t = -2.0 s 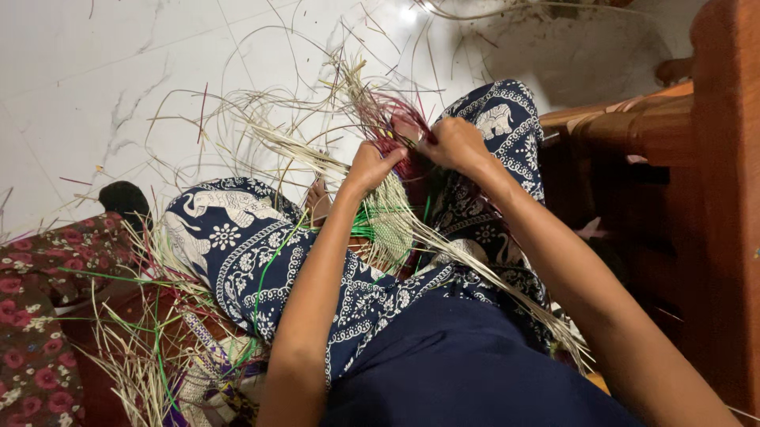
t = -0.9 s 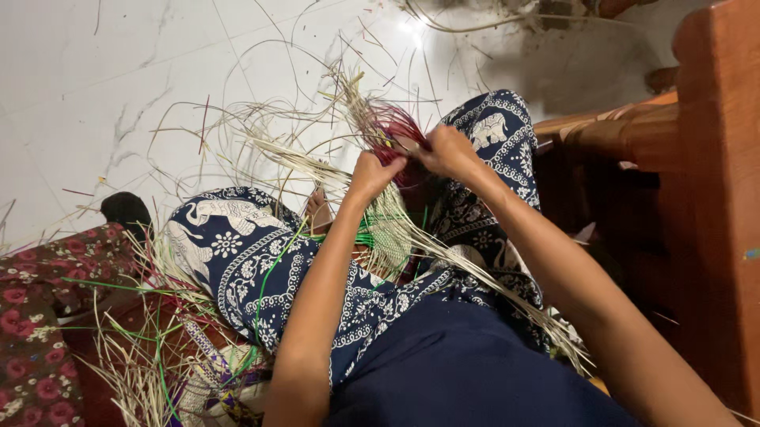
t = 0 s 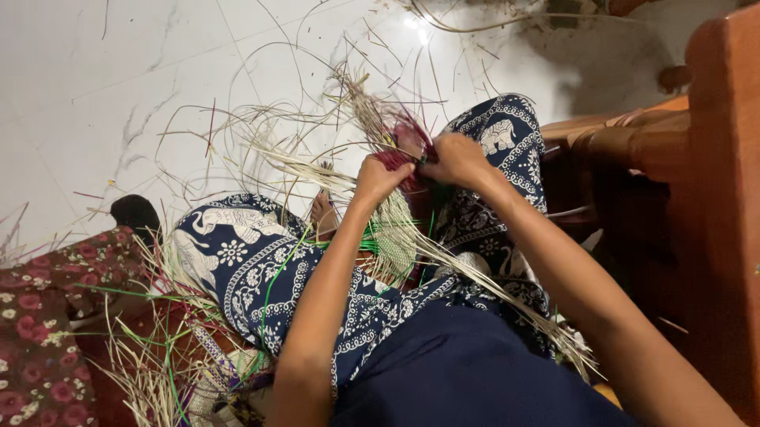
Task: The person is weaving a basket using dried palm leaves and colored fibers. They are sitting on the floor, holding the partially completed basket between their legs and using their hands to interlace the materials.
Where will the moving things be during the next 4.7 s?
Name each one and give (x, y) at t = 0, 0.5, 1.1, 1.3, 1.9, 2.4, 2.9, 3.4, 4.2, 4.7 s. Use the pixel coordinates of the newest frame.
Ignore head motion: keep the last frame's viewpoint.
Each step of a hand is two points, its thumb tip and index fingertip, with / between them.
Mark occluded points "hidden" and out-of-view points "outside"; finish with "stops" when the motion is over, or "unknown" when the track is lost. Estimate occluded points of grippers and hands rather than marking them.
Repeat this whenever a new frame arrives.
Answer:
partly woven basket with cream, red and green strands: (398, 221) (393, 210) (393, 198) (395, 192) (397, 215) (398, 220) (386, 215) stops
left hand: (411, 167)/(403, 169) (309, 101)/(311, 106) outside/(171, 27) outside/(148, 7) (200, 64)/(194, 96) (369, 179)/(368, 189) (213, 69)/(217, 71) (359, 124)/(350, 94) (387, 136)/(373, 138) (405, 156)/(417, 144)
right hand: (425, 169)/(439, 160) (428, 177)/(418, 128) (444, 187)/(439, 185) (442, 167)/(440, 163) (605, 395)/(566, 373) (429, 169)/(426, 157) (415, 180)/(418, 174) (411, 177)/(416, 171) (393, 137)/(400, 139) (471, 70)/(474, 73)

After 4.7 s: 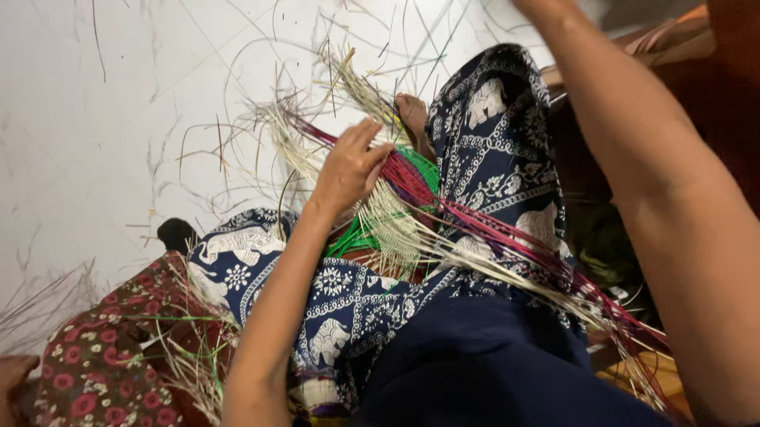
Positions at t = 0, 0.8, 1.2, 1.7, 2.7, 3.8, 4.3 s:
left hand: (383, 161)/(392, 145) (381, 171)/(382, 155) (376, 154)/(374, 145) (386, 163)/(370, 147) (382, 143)/(370, 148) (384, 153)/(369, 153) (375, 135)/(360, 135)
right hand: (458, 23)/(464, 24) (385, 142)/(402, 145) (386, 124)/(386, 129) (341, 148)/(330, 147) (307, 41)/(296, 34) (268, 56)/(265, 56) (372, 136)/(393, 134)

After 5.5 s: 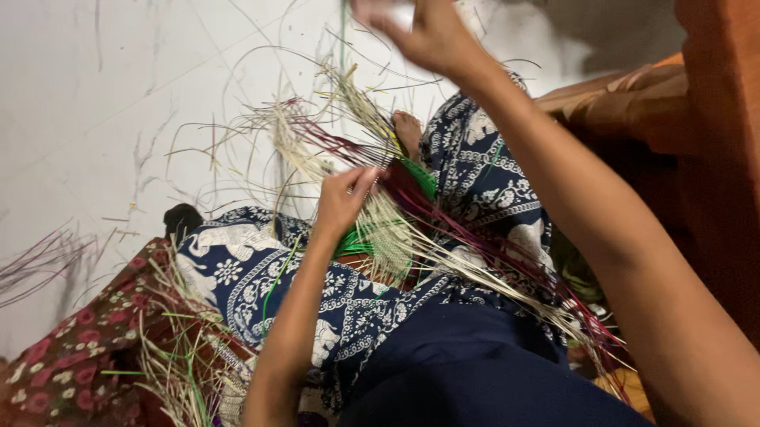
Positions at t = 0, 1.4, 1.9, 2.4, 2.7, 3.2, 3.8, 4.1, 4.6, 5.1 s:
partly woven basket with cream, red and green strands: (388, 216) (400, 242) (411, 234) (409, 228) (401, 234) (392, 231) (392, 223) (395, 219) (397, 223) (397, 214)
left hand: (374, 172)/(376, 174) (298, 229)/(311, 223) (358, 232)/(355, 225) (351, 343)/(335, 355) (308, 403)/(283, 422) (350, 233)/(346, 236) (359, 241)/(354, 242) (355, 254)/(350, 251) stops

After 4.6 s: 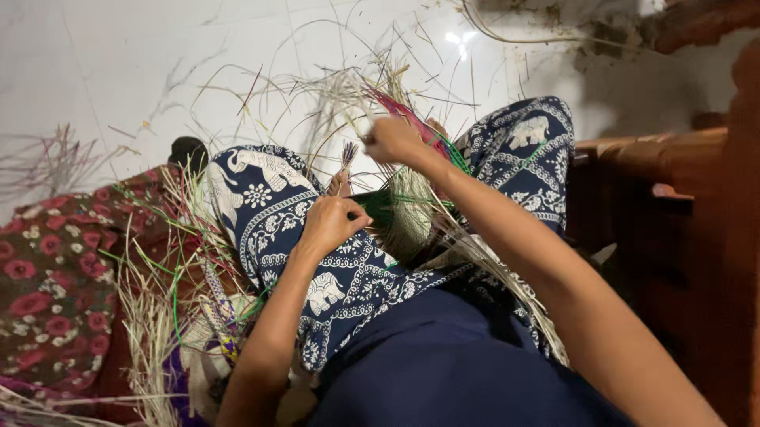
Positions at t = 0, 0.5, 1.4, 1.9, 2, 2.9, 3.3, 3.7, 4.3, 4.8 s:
partly woven basket with cream, red and green strands: (410, 202) (415, 191) (418, 196) (416, 206) (413, 204) (413, 198) (416, 196) (428, 179) (418, 200) (417, 194)
left hand: (368, 222)/(361, 220) (361, 224)/(356, 221) (336, 285)/(336, 282) (201, 253)/(212, 250) (183, 244)/(195, 243) (259, 257)/(267, 269) (261, 320)/(265, 337) (290, 315)/(290, 332) (335, 289)/(322, 304) (334, 243)/(331, 238)
right hand: (368, 153)/(371, 150) (381, 222)/(369, 199) (376, 237)/(365, 216) (376, 241)/(363, 213) (377, 238)/(362, 210) (373, 226)/(361, 202) (377, 225)/(365, 201) (398, 196)/(388, 186) (435, 137)/(431, 137) (448, 111)/(451, 117)

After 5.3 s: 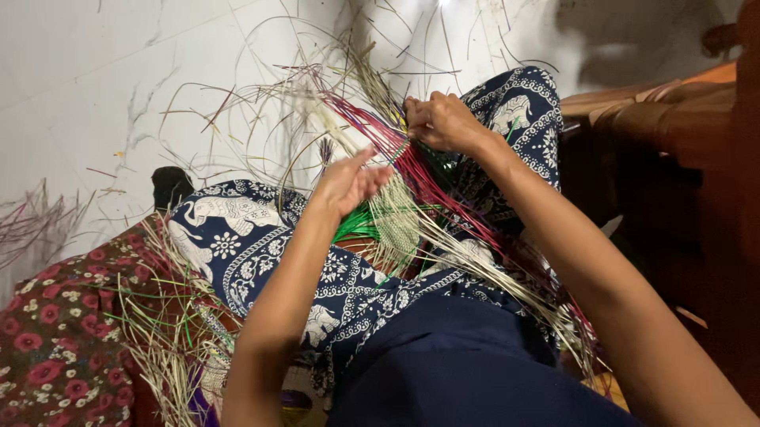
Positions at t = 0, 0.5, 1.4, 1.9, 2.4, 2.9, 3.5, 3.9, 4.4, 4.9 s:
partly woven basket with cream, red and green strands: (398, 209) (396, 207) (390, 231) (385, 234) (394, 228) stops
left hand: (364, 152)/(369, 156) (255, 85)/(269, 84) (357, 202)/(360, 195) (364, 199)/(366, 195) (363, 199)/(365, 192) (359, 193)/(367, 187) stops
right hand: (411, 129)/(414, 125) (407, 140)/(420, 136) (372, 214)/(377, 206) (336, 211)/(343, 210) (366, 189)/(367, 196) (338, 194)/(345, 185) (369, 188)/(377, 190) (342, 180)/(355, 173) (375, 200)/(389, 194) (343, 170)/(350, 161)

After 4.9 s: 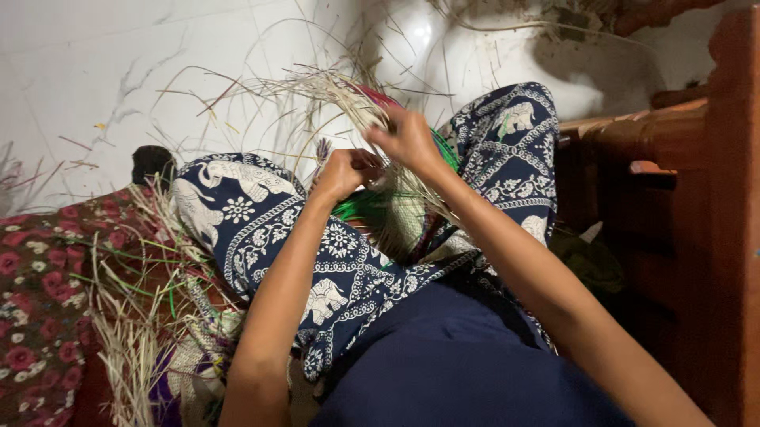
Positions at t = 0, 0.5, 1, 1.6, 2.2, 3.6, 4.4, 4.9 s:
partly woven basket with cream, red and green strands: (403, 204) (405, 204) (402, 205) (404, 198) (401, 202) (400, 204) (401, 192) (401, 187)
left hand: (372, 169)/(375, 165) (368, 163)/(371, 164) (378, 163)/(381, 169) (207, 55)/(187, 50) (379, 172)/(375, 168) (395, 132)/(395, 140) (323, 36)/(332, 50) outside
right hand: (368, 138)/(374, 132) (371, 165)/(379, 162) (370, 158)/(364, 140) (423, 215)/(430, 215) (550, 318)/(538, 318) (403, 160)/(400, 167) (413, 139)/(410, 150) (424, 132)/(421, 143)

